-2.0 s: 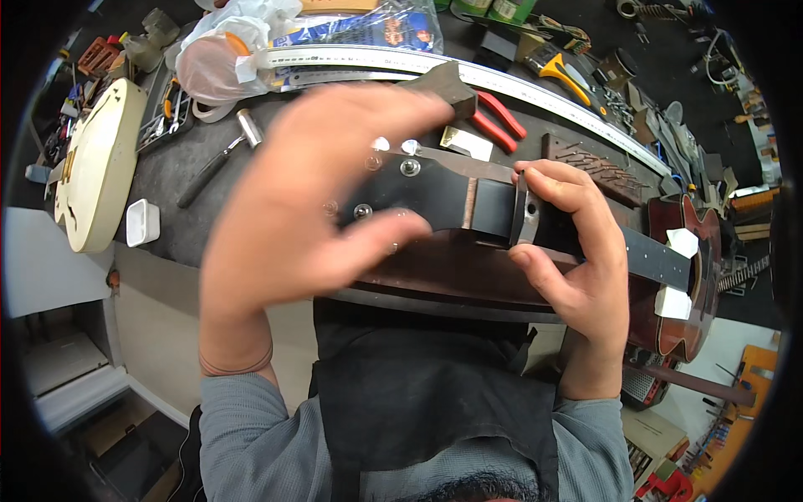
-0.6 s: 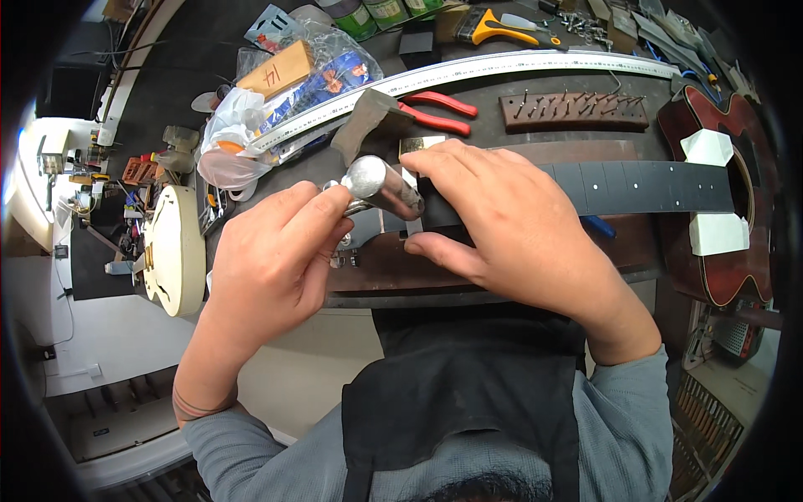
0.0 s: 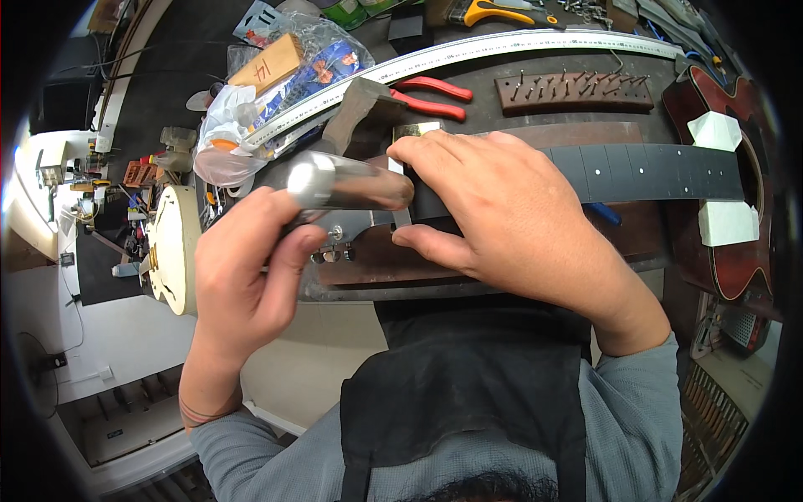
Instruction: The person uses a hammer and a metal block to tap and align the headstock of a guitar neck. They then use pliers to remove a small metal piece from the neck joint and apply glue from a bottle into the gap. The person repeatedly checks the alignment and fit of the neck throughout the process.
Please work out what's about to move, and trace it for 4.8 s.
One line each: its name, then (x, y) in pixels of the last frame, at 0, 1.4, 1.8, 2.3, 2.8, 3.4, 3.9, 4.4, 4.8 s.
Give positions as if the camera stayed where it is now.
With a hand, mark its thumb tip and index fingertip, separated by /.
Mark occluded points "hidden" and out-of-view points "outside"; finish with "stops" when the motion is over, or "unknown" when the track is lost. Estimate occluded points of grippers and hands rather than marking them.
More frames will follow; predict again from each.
steel hammer with black grip: (306, 216) (318, 235) (193, 219) (299, 225) (328, 229) (253, 192) (266, 201) stops
small metal block with hole: (400, 207) (399, 190) (400, 194) (399, 203) (404, 203) (442, 301) (490, 235) (499, 227) (499, 227)
dark red acoustic guitar: (641, 171) (641, 171) (641, 171) (641, 171) (641, 171) (641, 171) (641, 171) (641, 171) (603, 186)
left hand: (316, 228)/(310, 205) (307, 255)/(292, 225) (224, 263)/(214, 228) (299, 253)/(288, 228) (317, 255)/(308, 219) (258, 209)/(248, 196) (406, 259)/(365, 176) (417, 244)/(399, 167) (415, 259)/(405, 246)
right hand: (419, 236)/(409, 160) (418, 235)/(410, 162) (421, 235)/(412, 160) (418, 236)/(408, 161) (425, 235)/(415, 163) (475, 340)/(456, 220) (509, 250)/(524, 218) (505, 256)/(512, 212) (508, 264)/(508, 225)

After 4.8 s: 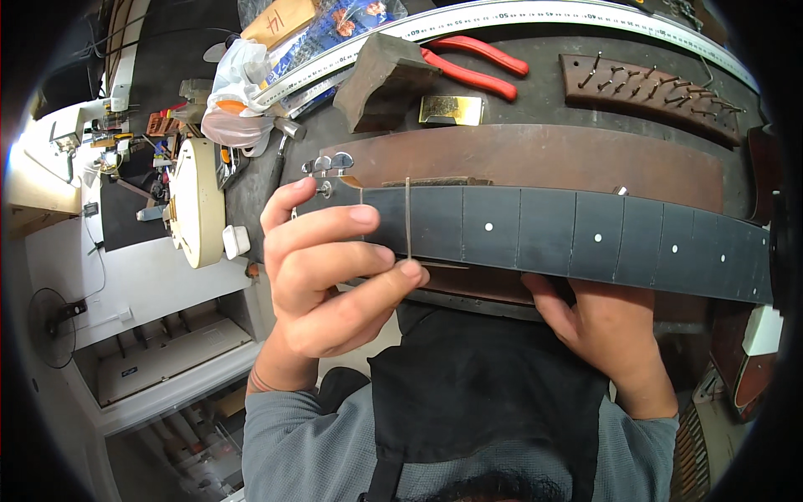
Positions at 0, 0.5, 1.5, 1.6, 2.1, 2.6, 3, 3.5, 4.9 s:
dark red acoustic guitar: (674, 248) (666, 243) hidden hidden hidden (721, 211) (722, 234) stops
left hand: (425, 277)/(409, 271) (357, 239)/(355, 173) unknown
right hand: (536, 290)/(546, 246) (563, 296)/(564, 281) unknown

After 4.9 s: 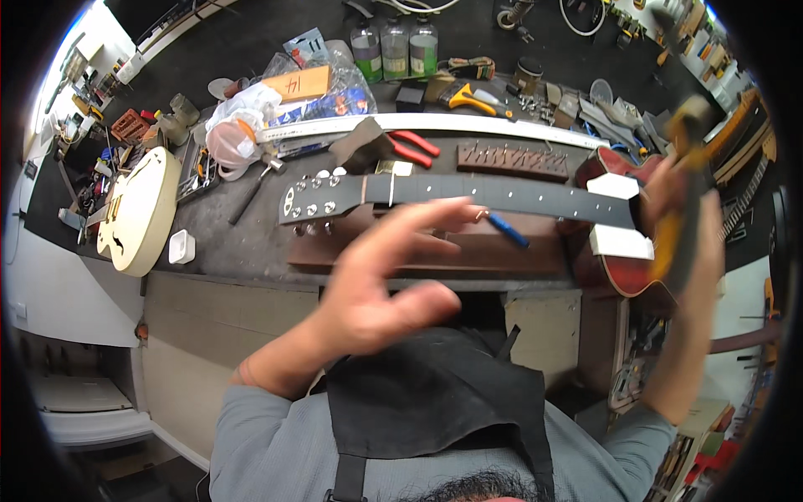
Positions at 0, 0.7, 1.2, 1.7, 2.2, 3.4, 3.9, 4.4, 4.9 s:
dark red acoustic guitar: (552, 201) (552, 201) (556, 207) (524, 198) stops
yellow and black end-cutting pliers: (680, 176) (353, 276) (361, 269) (375, 271) (371, 279) (366, 281) (365, 283) (373, 275) (383, 273)
dark wooden neck support block: (411, 210) (411, 210) (420, 216) (438, 216) stops
left hand: (454, 304)/(459, 196) (359, 324)/(368, 280) (363, 323)/(371, 281) (379, 327)/(383, 287) (383, 336)/(378, 293) (392, 318)/(375, 285) (388, 320)/(371, 285) (388, 313)/(353, 276) (397, 332)/(371, 287)
right hand: (652, 209)/(637, 201) (421, 220)/(431, 163) (437, 218)/(443, 176) (432, 281)/(436, 252) (407, 271)/(400, 251) (403, 273)/(394, 250) (405, 275)/(392, 249) (380, 317)/(384, 294) (365, 310)/(374, 299)

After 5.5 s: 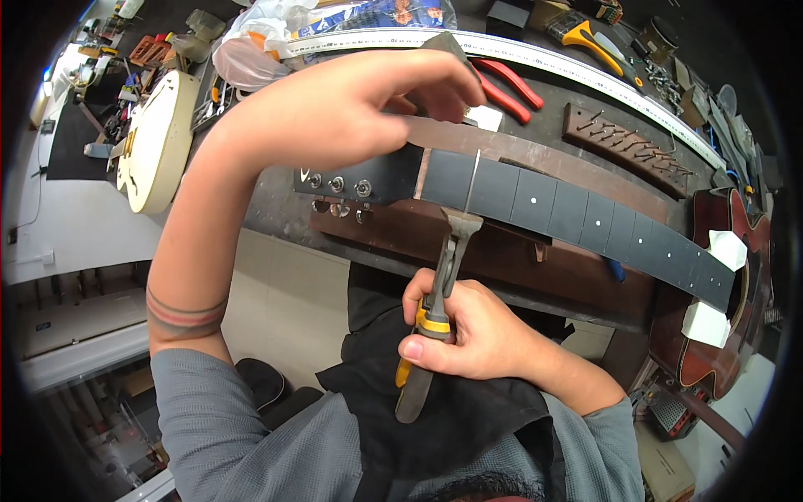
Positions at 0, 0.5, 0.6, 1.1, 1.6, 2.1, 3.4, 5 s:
steel hammer with black grip: (288, 112) (288, 112) (286, 103) (260, 89) (428, 190) (434, 200) (412, 168) (230, 190)
yellow and black end-cutting pliers: (438, 305) (443, 307) (443, 309) (437, 307) (429, 305) (428, 305) (431, 304) (412, 299)
left hand: (395, 127)/(466, 102) (290, 104)/(282, 83) (298, 111)/(290, 90) (258, 83)/(277, 74) (367, 202)/(427, 162) (376, 202)/(422, 172) (395, 173)/(424, 153) (411, 378)/(399, 280)
right hand: (398, 351)/(419, 320) (398, 360)/(419, 323) (401, 361)/(419, 324) (393, 356)/(417, 320) (390, 356)/(411, 318) (389, 357)/(413, 319) (396, 356)/(417, 314) (390, 341)/(422, 279)

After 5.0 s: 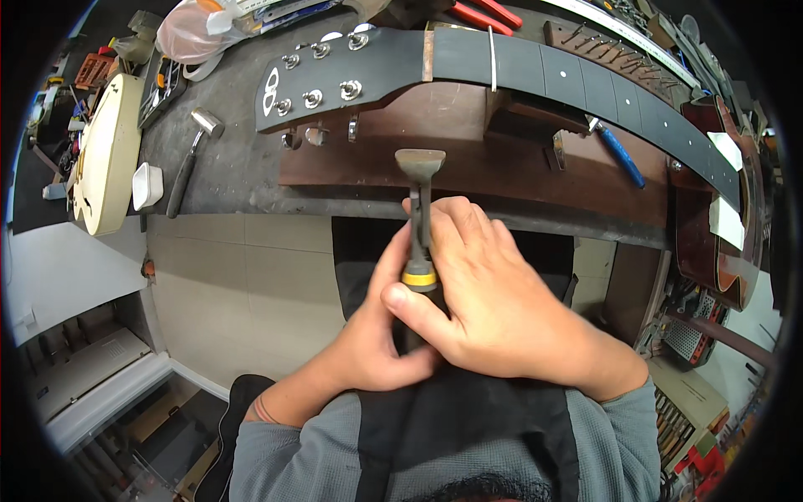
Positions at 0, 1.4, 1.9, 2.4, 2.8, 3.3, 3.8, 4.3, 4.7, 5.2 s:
steel hammer with black grip: (188, 161) (188, 161) (188, 161) (188, 161) (188, 161) (188, 161) (188, 161) (188, 161) (162, 156) outside
dark red acoustic guitar: (652, 119) hidden hidden (742, 198) (719, 157) (695, 120) stops
yellow and black end-cutting pliers: (419, 245) hidden hidden hidden (33, 271) (129, 132) (193, 64) (180, 57) stops
small blue-handled hammer: (617, 151) (617, 151) (617, 151) hidden hidden hidden hidden (578, 72) (511, 60) (503, 60)

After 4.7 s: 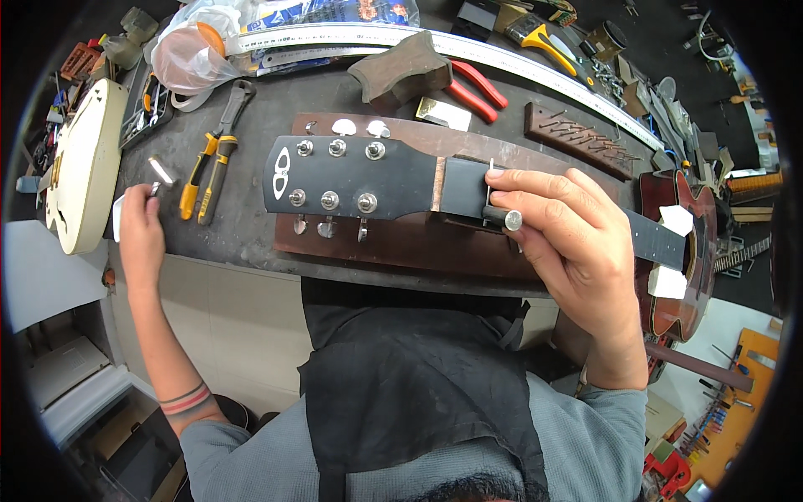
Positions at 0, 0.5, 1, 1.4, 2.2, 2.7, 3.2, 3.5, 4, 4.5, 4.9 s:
steel hammer with black grip: (152, 192) (498, 105) (473, 119) (541, 41) (669, 217) (732, 246) (610, 182) (712, 209) (647, 186) (720, 169) (754, 140)
left hand: (151, 195)/(147, 186) (347, 181)/(410, 103) (470, 189)/(509, 162) (461, 79)/(513, 56) (524, 173)/(538, 140) (523, 165)/(540, 135) (534, 163)/(548, 137) (543, 151)/(562, 125) (522, 147)/(540, 126) (511, 130)/(532, 111) (509, 125)/(534, 108)
right hand: (521, 225)/(512, 203) (524, 223)/(512, 202) (521, 236)/(514, 210) (527, 221)/(522, 197) (532, 266)/(536, 237) (521, 248)/(542, 212) (519, 247)/(531, 203) (522, 248)/(539, 198) (520, 246)/(537, 196) (522, 238)/(537, 190) (532, 255)/(550, 197)

